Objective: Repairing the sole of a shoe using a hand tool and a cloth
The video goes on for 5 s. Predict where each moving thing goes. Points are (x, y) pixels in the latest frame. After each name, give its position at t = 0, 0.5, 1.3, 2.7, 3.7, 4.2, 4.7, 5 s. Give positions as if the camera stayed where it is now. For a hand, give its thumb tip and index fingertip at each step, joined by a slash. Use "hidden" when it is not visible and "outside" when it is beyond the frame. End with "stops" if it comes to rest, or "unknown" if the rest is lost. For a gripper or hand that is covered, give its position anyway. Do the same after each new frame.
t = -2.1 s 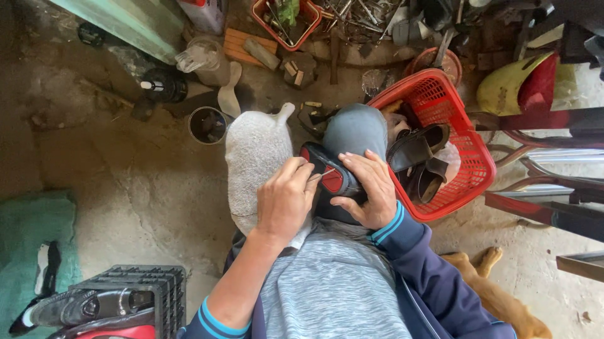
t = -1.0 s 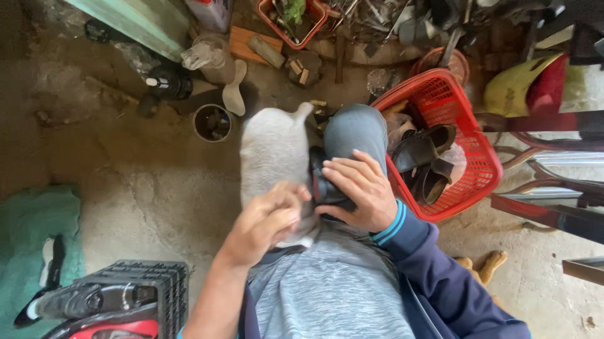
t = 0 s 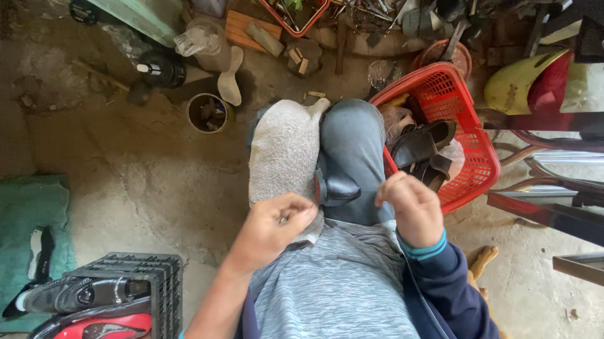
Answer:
black shoe with red sole pads: (336, 185) (336, 185) (336, 185) (336, 202) (350, 228) (368, 241) (382, 226) (379, 226)
metal stitching awl: (282, 219) (297, 220) (322, 222) (322, 233) hidden hidden (300, 197) (382, 242)
thin black thread: hidden (290, 193) (268, 201) (270, 217) stops
left hand: (308, 215)/(313, 212) (136, 239)/(139, 246) (332, 196)/(345, 192) (320, 238)/(330, 227) (335, 244)/(339, 221) (359, 264)/(357, 220) (299, 214)/(306, 196) (351, 267)/(367, 238)
right hand: (395, 188)/(387, 201) (426, 137)/(416, 157) (465, 147)/(455, 161) (374, 209)/(357, 205) (365, 211)/(370, 224) (376, 291)/(381, 209) (411, 250)/(415, 204) (409, 256)/(408, 209)

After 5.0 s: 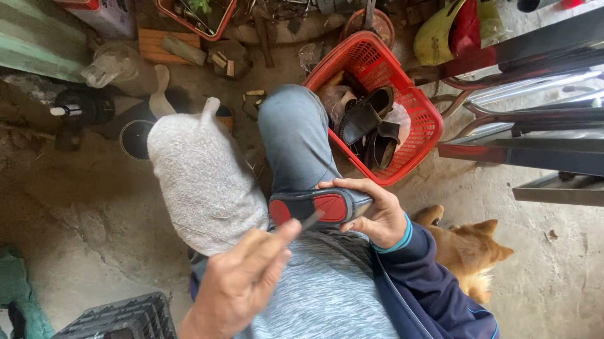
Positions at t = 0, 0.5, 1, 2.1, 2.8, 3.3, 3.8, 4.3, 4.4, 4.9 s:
black shoe with red sole pads: (319, 207) (325, 219) (321, 236) (243, 192) (250, 179) (247, 181) (222, 191) (231, 200) (233, 198) (232, 203)
metal stitching awl: (308, 223) (338, 224) (338, 243) (218, 205) hidden hidden hidden (201, 227) stops
left hand: (285, 257)/(290, 224) (313, 254)/(327, 227) (310, 271)/(322, 245) (204, 229)/(216, 204) (225, 216)/(240, 187) (219, 199)/(234, 181) (176, 230)/(185, 215) (193, 245)/(199, 224) (192, 247)/(199, 225) (188, 246)/(196, 222)
right hand: (346, 228)/(337, 183) (366, 233)/(349, 187) (367, 260)/(346, 202) (250, 204)/(231, 178) (258, 186)/(241, 167) (248, 188)/(236, 165) (295, 211)/(290, 204) (264, 202)/(256, 197) (254, 202)/(247, 200) (235, 212)/(227, 214)

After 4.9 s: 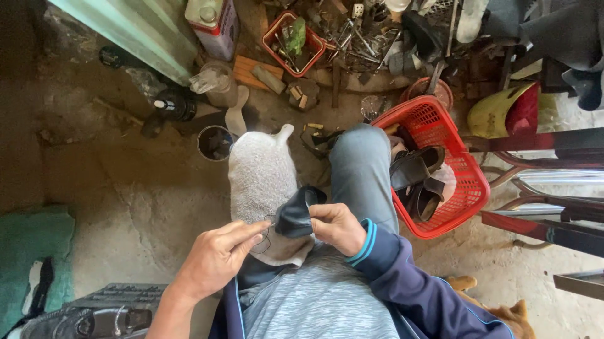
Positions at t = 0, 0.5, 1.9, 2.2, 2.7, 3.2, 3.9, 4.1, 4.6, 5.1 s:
black shoe with red sole pads: (297, 214) (298, 215) (318, 194) (320, 196) (312, 196) (337, 192) (337, 192) (337, 192) (337, 192) (332, 198)
metal stitching awl: (270, 224) (271, 224) hidden (299, 198) hidden hidden (257, 218) (290, 218) (288, 229) (286, 240)
thin black thread: (262, 240) (262, 240) hidden (291, 230) (287, 230) (286, 203) (293, 198) (301, 207) (298, 193) (283, 199)
left hand: (257, 240)/(269, 221) (256, 237)/(270, 221) (281, 208)/(292, 199) (303, 207)/(291, 208) (282, 213)/(247, 217) (281, 224)/(254, 231) (284, 211)/(282, 218) (317, 213)/(308, 223) (293, 213)/(295, 208) (313, 231)/(308, 246)
right hand: (299, 222)/(290, 222) (292, 225)/(284, 220) (339, 204)/(332, 196) (341, 203)/(333, 198) (329, 196)/(323, 188) (393, 201)/(382, 189) (421, 165)/(411, 188) (442, 166)/(439, 183) (400, 186)/(415, 168) (322, 213)/(326, 181)

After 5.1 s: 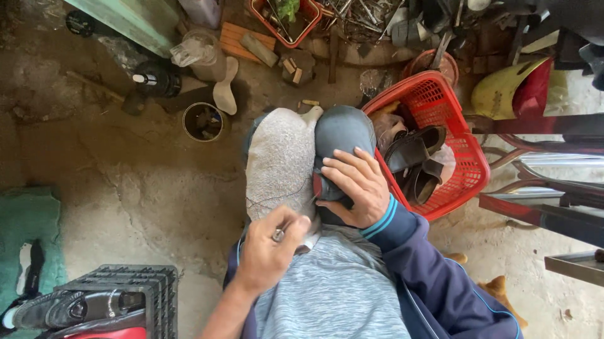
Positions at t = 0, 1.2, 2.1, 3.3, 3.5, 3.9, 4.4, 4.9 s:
black shoe with red sole pads: (328, 186) (329, 176) (338, 178) (338, 178) (338, 178) (338, 178) (339, 190) (361, 225)
metal stitching awl: (278, 234) (318, 196) hidden (326, 203) (323, 202) (170, 217) (191, 234) (158, 209)
thin black thread: (274, 198) (274, 198) (286, 172) (297, 188) (296, 190) (277, 196) stops
left hand: (308, 224)/(302, 240) (310, 185)/(315, 169) (214, 203)/(207, 184) (336, 201)/(348, 190) (336, 197)/(346, 192) (180, 236)/(172, 214) (192, 251)/(190, 232) (158, 233)/(154, 211)
right hand: (318, 202)/(322, 168) (328, 195)/(337, 157) (409, 179)/(397, 186) (423, 156)/(423, 165) (421, 158)/(422, 167) (411, 158)/(425, 143) (339, 214)/(349, 170) (412, 247)/(401, 195)

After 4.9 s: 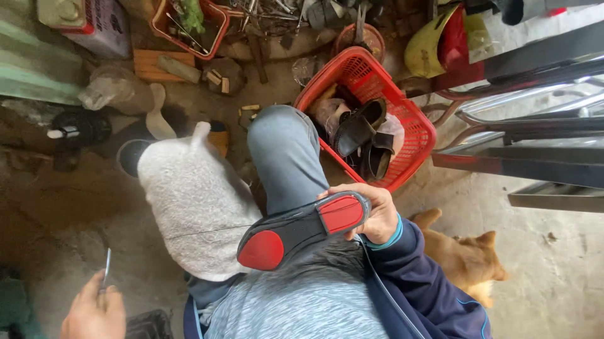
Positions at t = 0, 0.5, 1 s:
black shoe with red sole pads: (304, 229) (296, 214) (307, 209)
metal stitching awl: (106, 269) (160, 286) (162, 279)
left hand: (112, 294)/(102, 273) (170, 303)/(164, 290) (164, 303)/(160, 283)
right hand: (350, 241)/(332, 190) (319, 235)/(308, 186) (329, 222)/(322, 175)

